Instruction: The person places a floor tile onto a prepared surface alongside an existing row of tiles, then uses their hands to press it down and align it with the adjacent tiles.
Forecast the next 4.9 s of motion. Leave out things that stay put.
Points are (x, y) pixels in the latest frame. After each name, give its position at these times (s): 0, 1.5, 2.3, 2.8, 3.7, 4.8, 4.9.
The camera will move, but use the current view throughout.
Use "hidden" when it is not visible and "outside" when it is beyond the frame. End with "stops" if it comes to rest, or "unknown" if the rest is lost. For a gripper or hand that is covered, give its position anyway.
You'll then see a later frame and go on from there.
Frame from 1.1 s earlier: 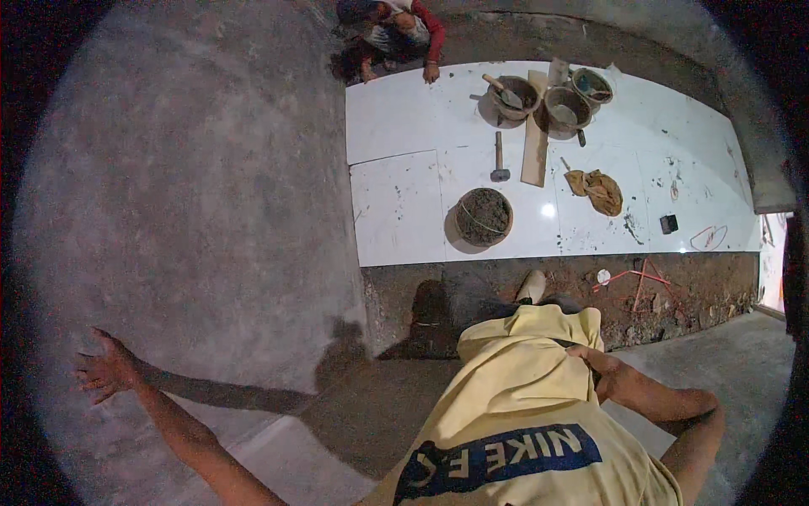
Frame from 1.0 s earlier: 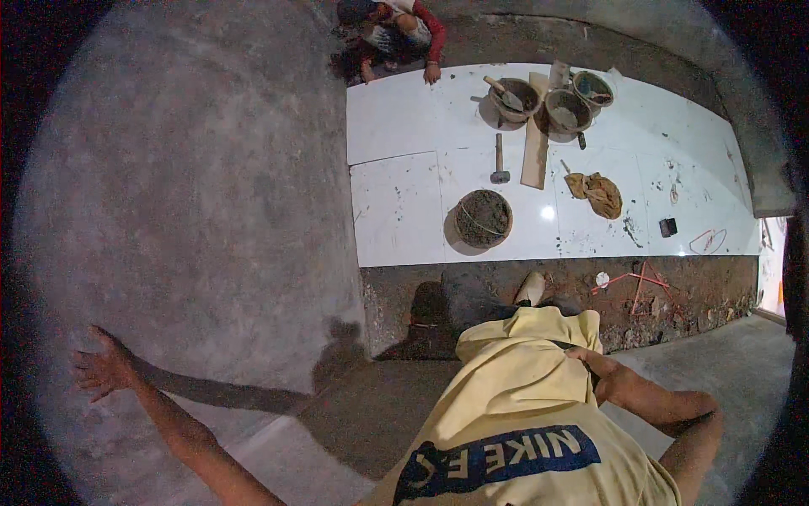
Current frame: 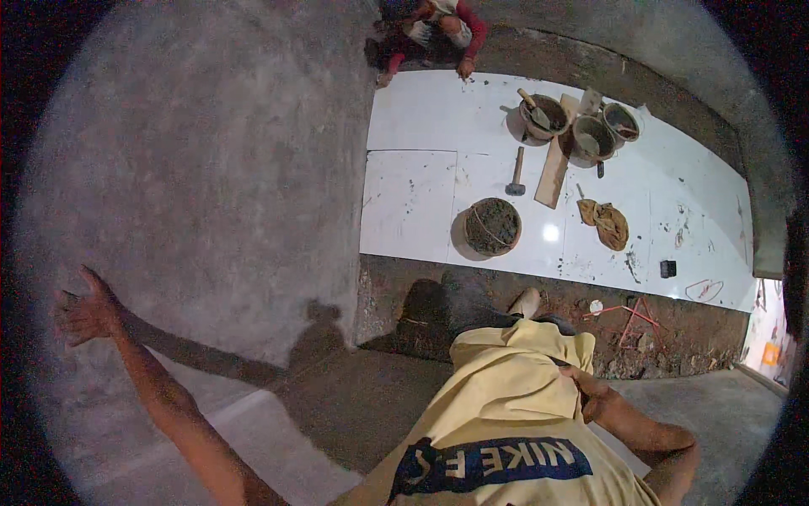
white square floor tile: (413, 110) (417, 109) (428, 108) (428, 108) (429, 108) (449, 113) (451, 113)

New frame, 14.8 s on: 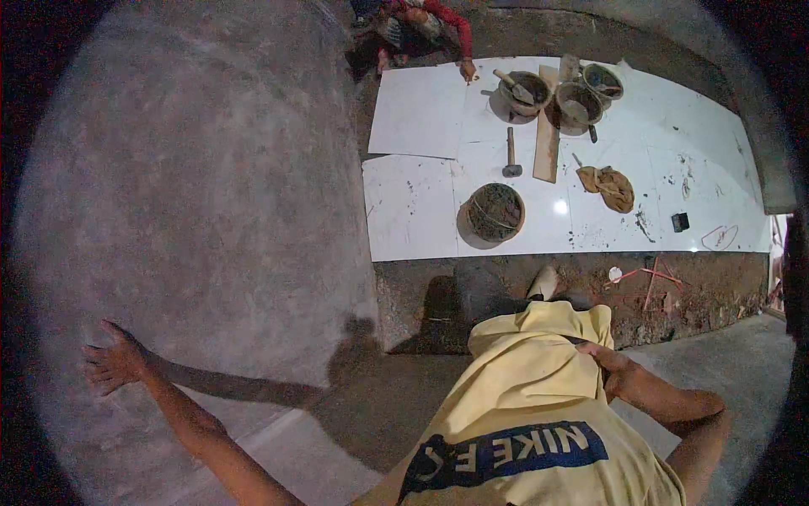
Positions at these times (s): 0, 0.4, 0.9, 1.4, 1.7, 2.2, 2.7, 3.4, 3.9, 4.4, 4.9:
white square floor tile: (417, 111) (414, 109) (400, 112) (399, 113) (396, 112) (398, 111) (401, 112) (399, 113) (400, 113) (396, 113) (403, 110)

